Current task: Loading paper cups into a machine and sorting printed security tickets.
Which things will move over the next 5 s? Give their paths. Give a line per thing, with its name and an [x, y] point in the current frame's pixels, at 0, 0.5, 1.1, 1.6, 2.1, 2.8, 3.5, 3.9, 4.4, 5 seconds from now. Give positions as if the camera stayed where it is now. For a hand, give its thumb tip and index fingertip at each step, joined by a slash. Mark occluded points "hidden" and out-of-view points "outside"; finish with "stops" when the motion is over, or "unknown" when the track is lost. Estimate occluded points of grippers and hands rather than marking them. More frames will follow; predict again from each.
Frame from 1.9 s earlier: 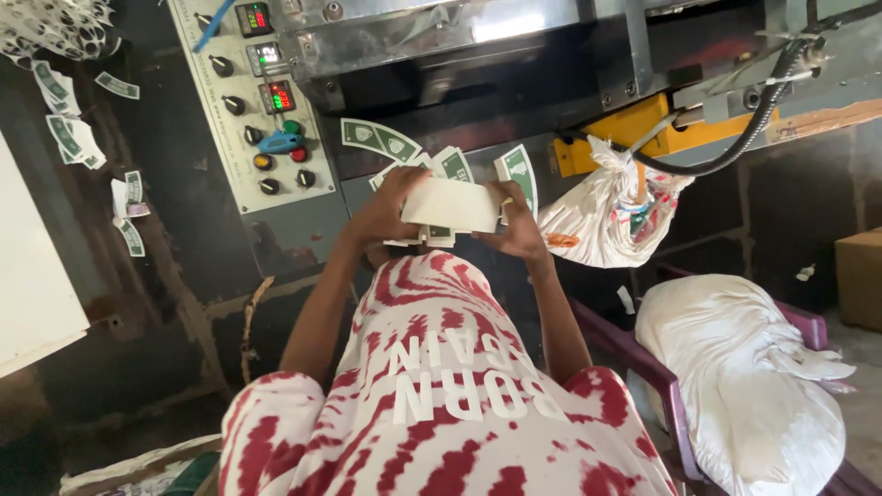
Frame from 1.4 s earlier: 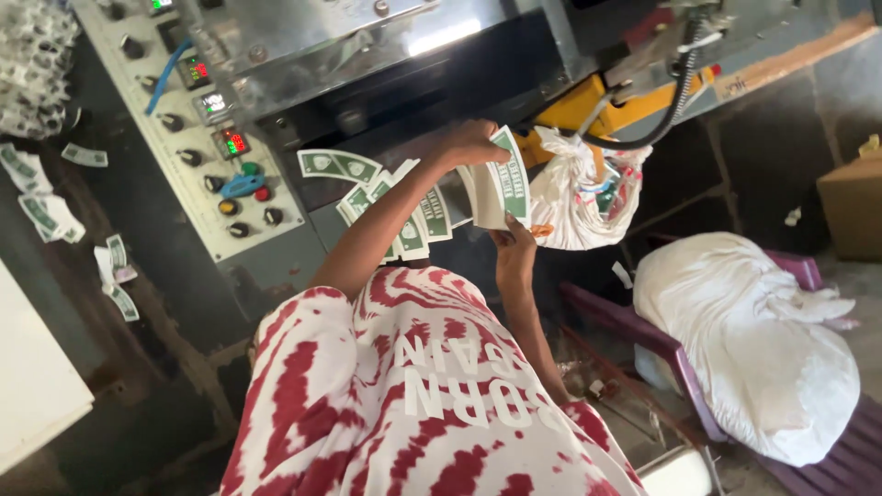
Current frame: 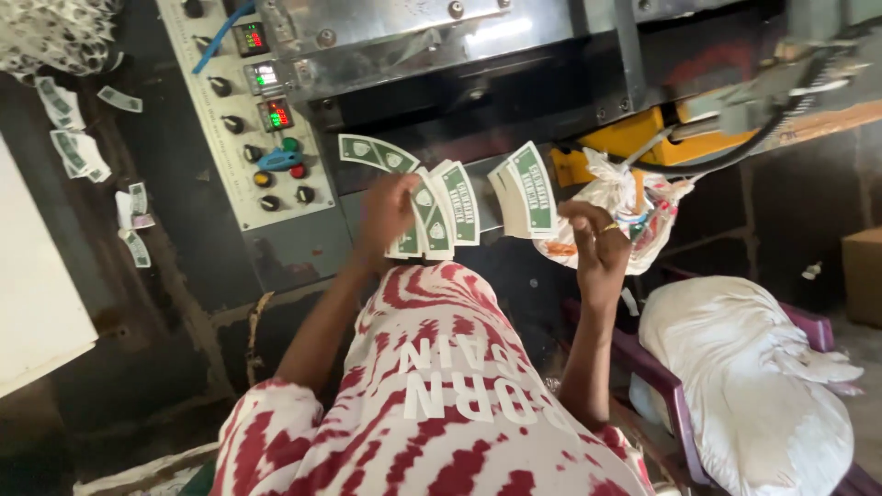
bunch of green cup blanks with shield print: [378, 153] [382, 159] [373, 161] [372, 164] [373, 163] [426, 214] [471, 210] [457, 201] [459, 201] [451, 210]
left hand: [414, 194]/[418, 179] [366, 180]/[358, 147] [369, 183]/[348, 152] [372, 193]/[349, 174] [370, 191]/[350, 174] [409, 243]/[417, 232] [463, 191]/[464, 170] [440, 221]/[408, 202] [456, 206]/[429, 194] [444, 206]/[443, 196]
right hand: [580, 214]/[572, 207] [524, 229]/[524, 220] [493, 235]/[495, 224] [477, 240]/[480, 227] [470, 241]/[475, 227] [455, 254]/[448, 233] [477, 228]/[489, 219] [465, 217]/[475, 216] [467, 224]/[473, 210] [451, 228]/[457, 219]

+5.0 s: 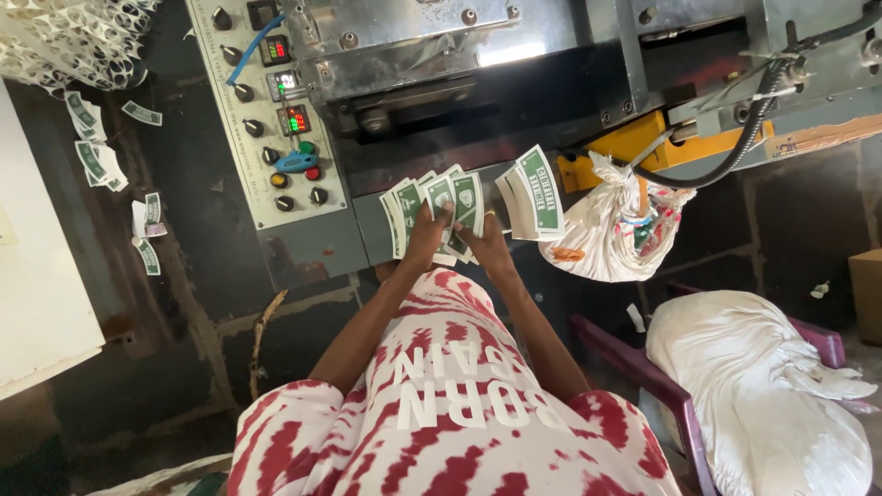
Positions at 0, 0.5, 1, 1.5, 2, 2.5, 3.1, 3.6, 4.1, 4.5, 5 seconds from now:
bunch of green cup blanks with shield print: [458, 209] [451, 216] [450, 237] [449, 217] [435, 220] [435, 223] [438, 230] [440, 227] [505, 212] [512, 208] hidden
left hand: [451, 206]/[450, 198] [436, 201]/[442, 202] [441, 197]/[440, 209] [442, 218]/[440, 203] [422, 241]/[414, 205] [416, 237]/[414, 202] [412, 245]/[423, 215] [415, 235]/[414, 208] [494, 189]/[492, 176] [501, 173]/[502, 141] [792, 320]/[799, 312]
right hand: [457, 228]/[463, 219] [462, 228]/[470, 217] [489, 241]/[474, 223] [444, 249]/[459, 217] [457, 238]/[465, 204] [459, 234]/[467, 200] [458, 241]/[458, 210] [468, 239]/[470, 212] [506, 239]/[505, 241] [506, 281]/[501, 288] [762, 249]/[760, 248]

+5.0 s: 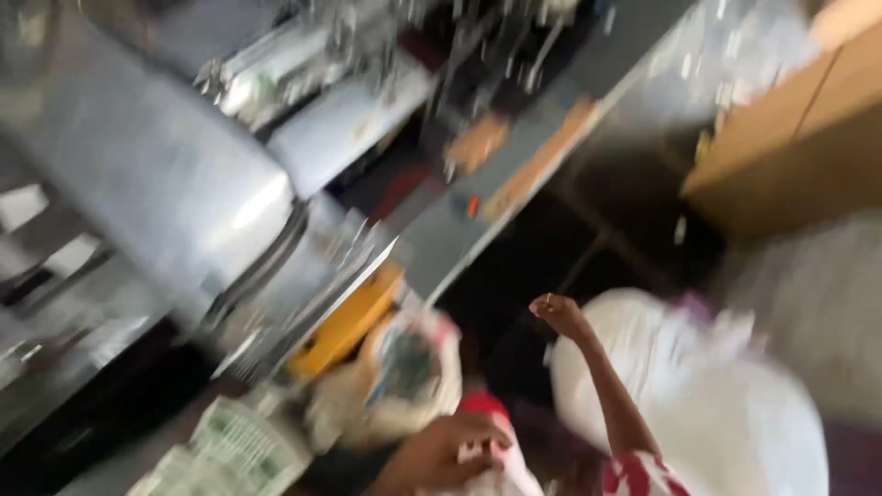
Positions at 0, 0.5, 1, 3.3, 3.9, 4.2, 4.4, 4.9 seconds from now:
stack of nested paper cups: hidden outside outside outside [545, 158] [436, 241] [437, 232] [435, 244]
left hand: [501, 465]/[507, 444] [505, 356]/[489, 335] [467, 375]/[445, 358] [574, 191]/[552, 160] [567, 222]/[531, 198] [419, 265]/[406, 252] [425, 260]/[410, 242] [515, 397]/[502, 367]
right hand: [537, 304]/[536, 303] outside outside outside [548, 104]/[540, 108] [457, 226]/[453, 229] [463, 213]/[457, 218] [517, 261]/[508, 282]

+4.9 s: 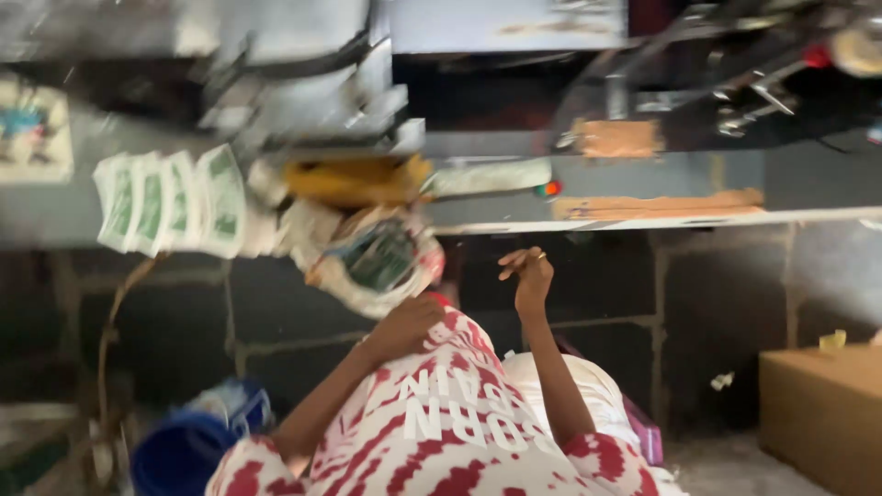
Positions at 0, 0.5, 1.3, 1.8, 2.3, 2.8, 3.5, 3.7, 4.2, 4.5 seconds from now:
thick bunch of green cup blanks with emblem: [135, 203] [135, 203] [149, 201] [112, 201] [57, 206] [39, 228] outside outside [7, 230] [7, 220]
left hand: [429, 344]/[440, 316] [180, 333]/[167, 319] [159, 220]/[141, 200] [99, 215]/[93, 192] [57, 215]/[79, 194] [8, 241]/[41, 202] outside outside/[19, 214] outside/[27, 205] outside/[38, 195]
right hand: [537, 255]/[514, 263] [288, 354]/[293, 356] [154, 228]/[196, 200] [126, 226]/[151, 207] [82, 214]/[118, 204] [97, 230]/[118, 212] [7, 244]/[47, 229] outside/[30, 217] [0, 279]/[19, 241] [0, 231]/[48, 217]

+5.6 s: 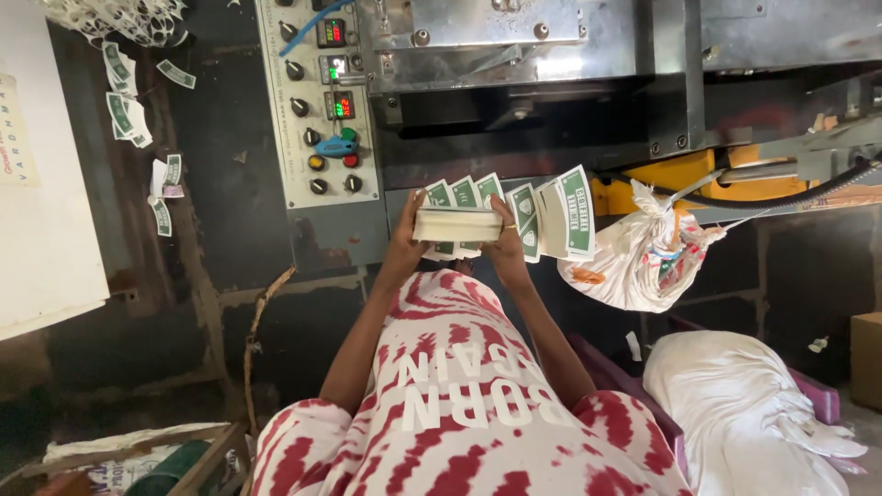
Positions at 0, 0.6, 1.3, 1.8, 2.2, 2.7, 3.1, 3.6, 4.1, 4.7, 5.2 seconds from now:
thick bunch of green cup blanks with emblem: [458, 225] [447, 218] [473, 224] [536, 222] stops
stack of green printed cup blanks: hidden hidden hidden [458, 221] [458, 221] [437, 240] [429, 245] [422, 240] [427, 248] [418, 258] [388, 263]
small fanned bunch of green cup blanks: hidden hidden hidden [502, 221] [502, 221] [474, 241] [472, 241] [470, 228] [477, 227] [469, 241] [475, 209]
left hand: [439, 237]/[414, 190] [446, 238]/[432, 187] [452, 214]/[441, 178] [542, 192]/[531, 165] [476, 216]/[477, 180] [451, 227]/[429, 184] [414, 251]/[385, 250] [426, 254]/[423, 238] [429, 260]/[426, 232] [428, 267]/[424, 242] [400, 272]/[393, 244]
right hand: [473, 241]/[490, 201] [456, 246]/[468, 198] [494, 254]/[508, 230] [545, 252]/[539, 255] [495, 275]/[490, 269] [457, 257]/[453, 256] [456, 271]/[451, 264] [452, 260]/[455, 247] [466, 259]/[468, 241] [491, 281]/[485, 252] [474, 231]/[476, 233]

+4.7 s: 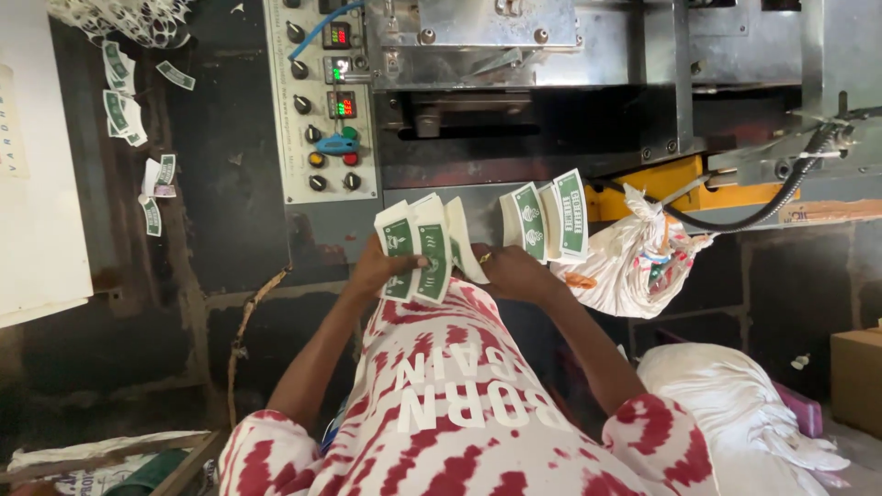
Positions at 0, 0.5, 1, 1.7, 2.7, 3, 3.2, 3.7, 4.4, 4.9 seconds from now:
stack of green printed cup blanks: [413, 249] [384, 254] [420, 233] [404, 215] [344, 236] [341, 240] [332, 236] [334, 231] [331, 230] [335, 213]
small fanned bunch of green cup blanks: [463, 241] [469, 212] [455, 217] stops
left hand: [422, 261]/[419, 238] [395, 266]/[389, 239] [427, 242]/[420, 216] [398, 232]/[392, 229] [350, 255]/[326, 201] [325, 253]/[325, 219] [329, 255]/[309, 212] [319, 250]/[311, 217] [309, 246]/[298, 214] [342, 218]/[330, 196]
right hand: [484, 278]/[478, 249] [468, 231]/[469, 234] [432, 271]/[449, 221] [431, 265]/[437, 230] [370, 251]/[361, 215] [372, 254]/[367, 217] [356, 256]/[363, 211] [370, 247]/[373, 207] [377, 240]/[377, 205] [436, 225]/[450, 215]

